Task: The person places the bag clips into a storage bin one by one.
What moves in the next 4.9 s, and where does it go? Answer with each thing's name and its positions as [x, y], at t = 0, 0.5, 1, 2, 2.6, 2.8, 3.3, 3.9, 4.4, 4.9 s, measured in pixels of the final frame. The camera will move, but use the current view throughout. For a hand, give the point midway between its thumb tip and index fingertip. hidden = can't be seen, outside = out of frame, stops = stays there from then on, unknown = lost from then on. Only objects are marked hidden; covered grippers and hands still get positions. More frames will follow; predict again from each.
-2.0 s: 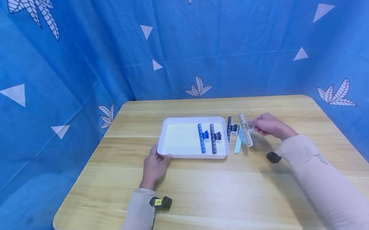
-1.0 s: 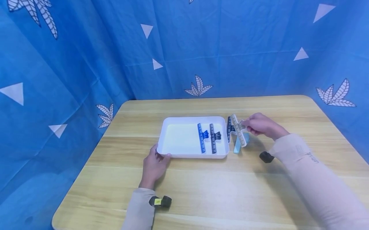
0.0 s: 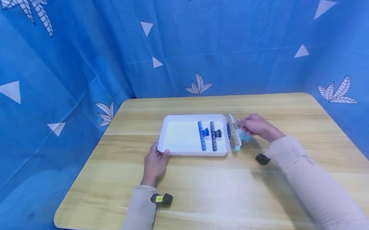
beige bag clip: [235, 129] [235, 129] [234, 127] [227, 126] [231, 126] [229, 126] [228, 128] [227, 126] [219, 127] [214, 127]
right hand: [238, 127] [236, 126] [236, 124] [230, 123] [233, 122] [231, 123] [231, 125] [229, 123] [221, 123] [215, 123]

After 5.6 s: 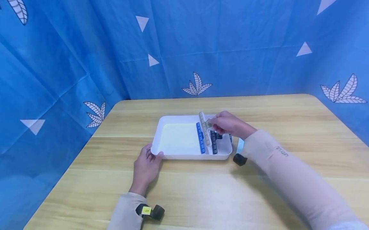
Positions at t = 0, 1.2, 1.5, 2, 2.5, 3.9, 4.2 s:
beige bag clip: [206, 128] [202, 132] [201, 133] [200, 135] [189, 139] stops
right hand: [207, 124] [203, 129] [202, 129] [201, 130] [201, 130] [231, 125] [240, 128]

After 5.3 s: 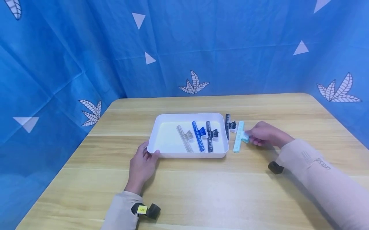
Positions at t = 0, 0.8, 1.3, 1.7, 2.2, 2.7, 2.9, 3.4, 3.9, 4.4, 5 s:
light turquoise bag clip: [240, 137] [243, 137] [243, 132] [243, 130] [240, 128] [234, 127] [232, 127] [225, 126] [219, 127] [214, 129] [212, 131]
right hand: [245, 138] [246, 135] [246, 130] [246, 128] [243, 124] [239, 123] [237, 123] [230, 123] [224, 124] [220, 125] [216, 126]

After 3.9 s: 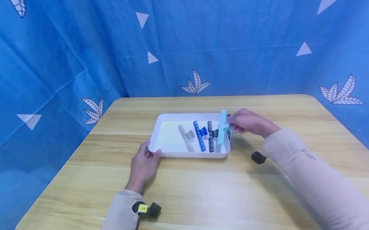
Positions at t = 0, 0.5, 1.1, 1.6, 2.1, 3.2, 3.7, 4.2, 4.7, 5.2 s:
light turquoise bag clip: [223, 127] [219, 128] [215, 130] [212, 131] [209, 131] [203, 134] [201, 136] [196, 137] stops
right hand: [226, 124] [222, 125] [217, 126] [215, 127] [212, 128] [204, 131] [202, 132] stops

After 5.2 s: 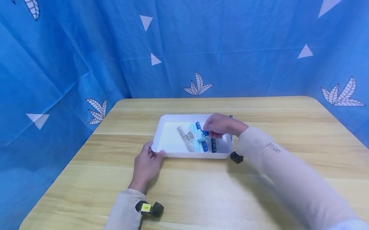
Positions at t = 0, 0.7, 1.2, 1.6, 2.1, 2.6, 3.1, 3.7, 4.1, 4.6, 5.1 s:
black bag clip: [232, 121] [232, 121] [232, 121] [233, 128] [235, 127] [235, 122] [229, 121] [212, 126] [202, 128] [190, 131] [173, 140]
right hand: [202, 131] [222, 127] [233, 126] [237, 128] [237, 125] [236, 119] [230, 118] [214, 122] [204, 125] [191, 128] [187, 130]

